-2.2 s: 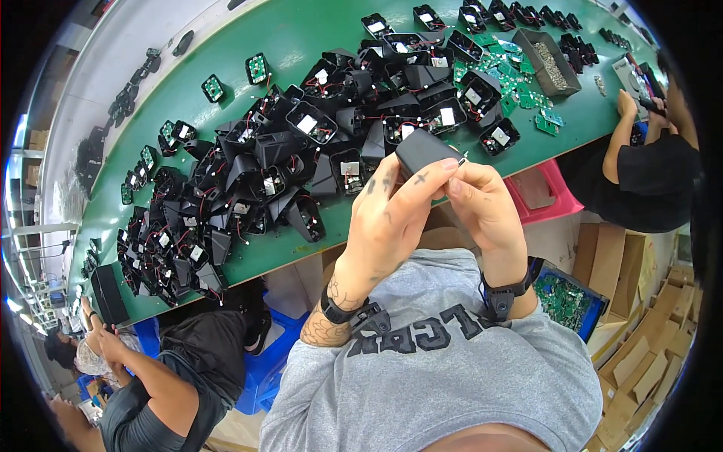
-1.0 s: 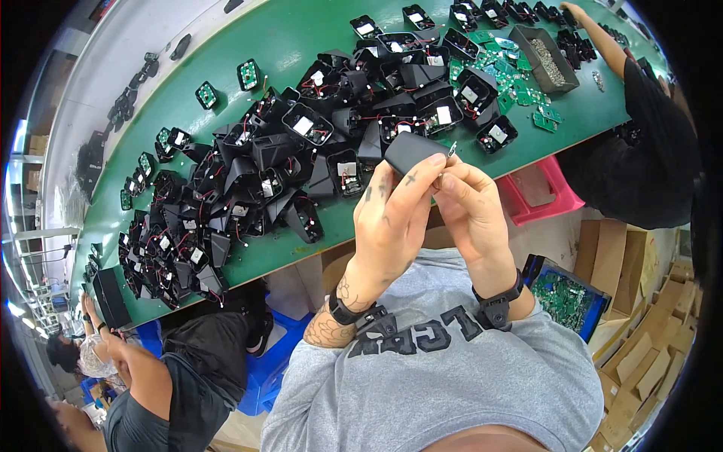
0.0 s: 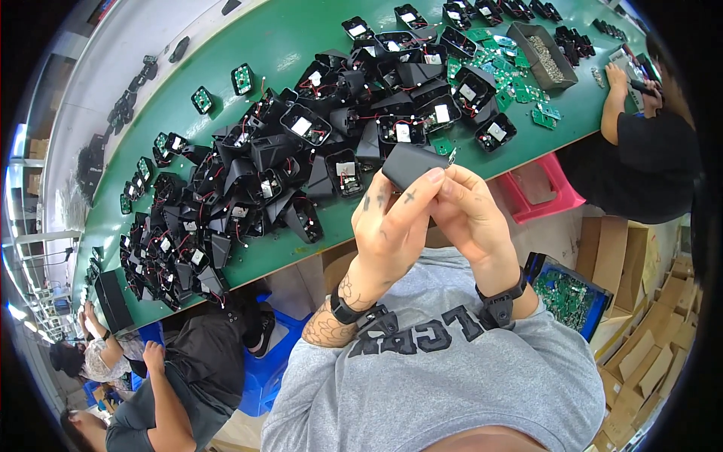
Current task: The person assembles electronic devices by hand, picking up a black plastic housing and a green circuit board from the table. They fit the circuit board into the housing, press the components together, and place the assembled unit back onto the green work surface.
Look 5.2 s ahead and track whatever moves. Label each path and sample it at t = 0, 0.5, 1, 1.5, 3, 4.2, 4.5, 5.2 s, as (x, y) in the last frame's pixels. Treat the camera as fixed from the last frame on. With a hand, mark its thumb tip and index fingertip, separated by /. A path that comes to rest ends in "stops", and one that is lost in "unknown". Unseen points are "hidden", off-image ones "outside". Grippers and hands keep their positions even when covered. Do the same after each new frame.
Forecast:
black plastic housing: (413, 167) (413, 173) (425, 178) (433, 176) (262, 64) (245, 77) stops
green circuit board: (451, 159) (429, 164) (435, 185) (434, 179) (262, 64) (245, 75) stops
black plastic housing: hidden hidden hidden hidden hidden (144, 178) (107, 151) (346, 181)
green circuit board: hidden hidden hidden hidden hidden (581, 119) (586, 109) (444, 138)
left hand: (428, 191)/(440, 172) (428, 192)/(403, 141) (419, 184)/(421, 144) (434, 200)/(425, 151) (265, 71)/(260, 58) (148, 184)/(142, 179) (108, 153)/(100, 140) (391, 200)/(317, 152)
right hand: (448, 180)/(432, 171) (442, 170)/(442, 156) (446, 184)/(447, 168) (443, 183)/(455, 169) (549, 107)/(550, 101) (591, 135)/(587, 128) (591, 133)/(589, 115) (460, 170)/(435, 150)

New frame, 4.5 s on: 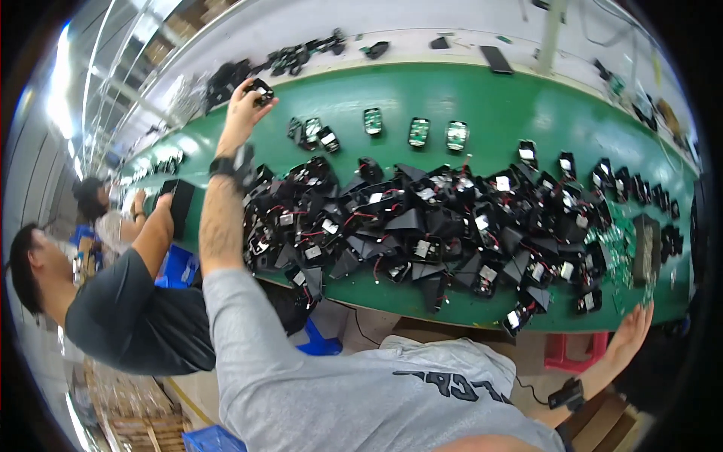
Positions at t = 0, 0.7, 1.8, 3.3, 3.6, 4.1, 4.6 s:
black plastic housing: (259, 93) (467, 255) (493, 262) (504, 281) (506, 283) (505, 283) (503, 295)
green circuit board: (648, 296) (543, 263) (508, 267) (514, 295) (520, 301) (512, 287) (519, 302)
left hand: (260, 96)/(257, 78) (529, 326)/(519, 278) (538, 311)/(539, 262) (530, 327)/(560, 304) (529, 333)/(560, 313) (527, 321)/(531, 290) (519, 330)/(535, 295)
right hand: (642, 317)/(648, 301) (562, 318)/(557, 297) (538, 317)/(555, 298) (541, 335)/(538, 332) (538, 336)/(538, 335) (541, 321)/(544, 313) (545, 325)/(544, 322)

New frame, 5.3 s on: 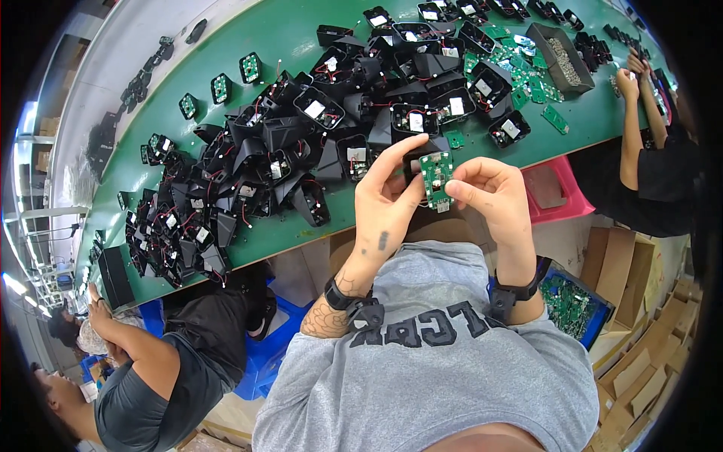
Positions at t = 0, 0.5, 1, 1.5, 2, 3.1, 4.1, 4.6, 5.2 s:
black plastic housing: (427, 169) (434, 170) (437, 172) (431, 169) (317, 81) (254, 64) stops
green circuit board: (437, 181) (436, 173) (437, 172) (434, 174) (318, 81) (253, 63) stops
black plastic housing: hidden hidden hidden hidden hidden hidden (139, 102) (355, 145) (379, 147)
green circuit board: (556, 120) (556, 120) (556, 120) (556, 120) hidden (559, 114) (567, 111) (426, 189) (431, 193)
left hand: (427, 179)/(422, 136) (433, 191)/(420, 132) (438, 191)/(431, 138) (434, 185)/(439, 153) (338, 95)/(325, 52) (136, 173)/(134, 179) (134, 124)/(124, 107) (354, 171)/(316, 115) (371, 167)/(346, 118)
right hand: (448, 189)/(452, 182) (450, 183)/(454, 176) (445, 182)/(445, 135) (443, 178)/(438, 138) (548, 118)/(548, 111) (569, 110)/(571, 107) (571, 114)/(566, 98) (438, 175)/(435, 160) (445, 176)/(437, 162)

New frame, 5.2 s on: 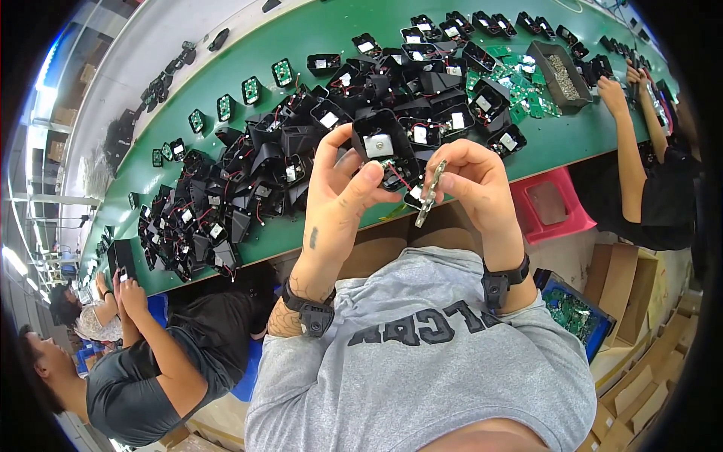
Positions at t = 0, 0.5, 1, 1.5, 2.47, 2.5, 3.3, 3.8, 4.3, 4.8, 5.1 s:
black plastic housing: (385, 150) (408, 168) (409, 165) (407, 168) (402, 167) (403, 167) (421, 183) (426, 187) (419, 188) (414, 168) (407, 168)
green circuit board: (430, 193) (415, 168) (410, 162) (413, 167) (414, 174) (416, 174) (417, 176) (420, 178) (412, 178) (408, 158) (416, 165)
left hand: (378, 166)/(358, 125) (428, 199)/(392, 133) (424, 190)/(395, 138) (415, 196)/(405, 145) (415, 200)/(422, 158) (415, 200)/(422, 158) (418, 198)/(413, 150) (424, 194)/(424, 156) (409, 203)/(410, 153) (417, 195)/(397, 141) (423, 196)/(409, 150)
right hand: (442, 177)/(436, 165) (433, 162)/(433, 148) (442, 183)/(440, 170) (427, 190)/(425, 188) (425, 194)/(425, 186) (425, 195)/(425, 187) (439, 179)/(434, 144) (430, 182)/(428, 152) (439, 176)/(430, 149) (435, 191)/(436, 176) (433, 184)/(433, 170)

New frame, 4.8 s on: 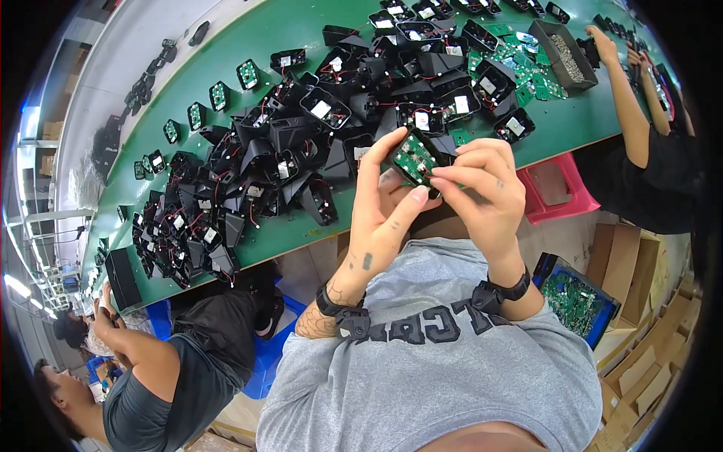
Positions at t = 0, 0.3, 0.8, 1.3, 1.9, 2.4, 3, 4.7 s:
black plastic housing: (418, 162) (409, 160) (403, 157) (399, 152) (430, 161) (434, 200) (170, 107) (181, 113)
green circuit board: (417, 160) (425, 166) (424, 162) (419, 159) (433, 166) (433, 200) (171, 107) (181, 112)
black plastic housing: (157, 162) (157, 162) (157, 162) (157, 162) (157, 162) (157, 162) (157, 162) (105, 124)
left hand: (422, 191)/(397, 132) (429, 191)/(412, 141) (423, 188)/(407, 139) (419, 188)/(402, 139) (428, 195)/(415, 134) (420, 220)/(436, 167) (181, 111)/(172, 95) (113, 135)/(112, 124)
right hand: (441, 185)/(442, 170) (438, 176)/(438, 161) (430, 179)/(428, 168) (427, 184)/(427, 165) (443, 173)/(458, 157) (445, 202)/(462, 193) (546, 96)/(551, 89) (604, 111)/(608, 102)

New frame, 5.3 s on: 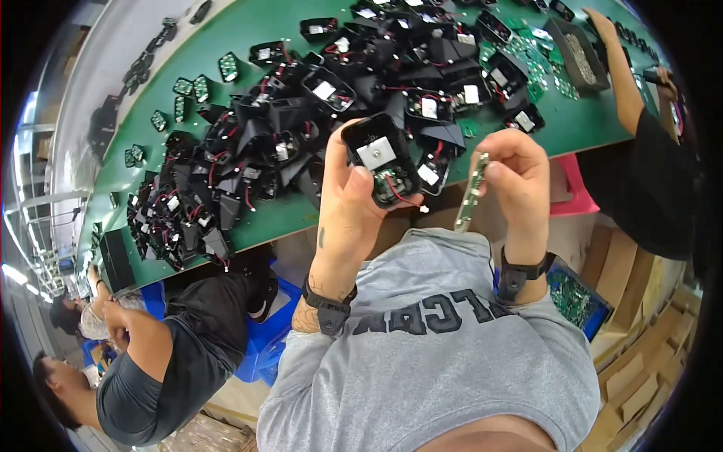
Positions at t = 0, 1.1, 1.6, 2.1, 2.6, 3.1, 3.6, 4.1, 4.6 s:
black plastic housing: (381, 160) (421, 163) (424, 164) (426, 162) (419, 155) (430, 160) (427, 158) (428, 175) (440, 169)
green circuit board: (472, 192) (453, 194) (446, 165) (444, 161) (445, 162) (442, 159) (439, 157) (456, 182) (444, 171)
left hand: (368, 173)/(366, 123) (434, 174)/(415, 131) (456, 194)/(419, 131) (446, 184)/(422, 141) (436, 181)/(429, 147) (428, 187)/(446, 158) (445, 182)/(424, 131) (436, 188)/(429, 134) (451, 190)/(435, 133)
right hand: (488, 165)/(479, 145) (468, 177)/(462, 160) (469, 182)/(470, 160) (461, 171)/(456, 159) (450, 175)/(444, 181) (455, 176)/(437, 170) (448, 170)/(448, 149) (471, 168)/(463, 162) (458, 169)/(467, 156)

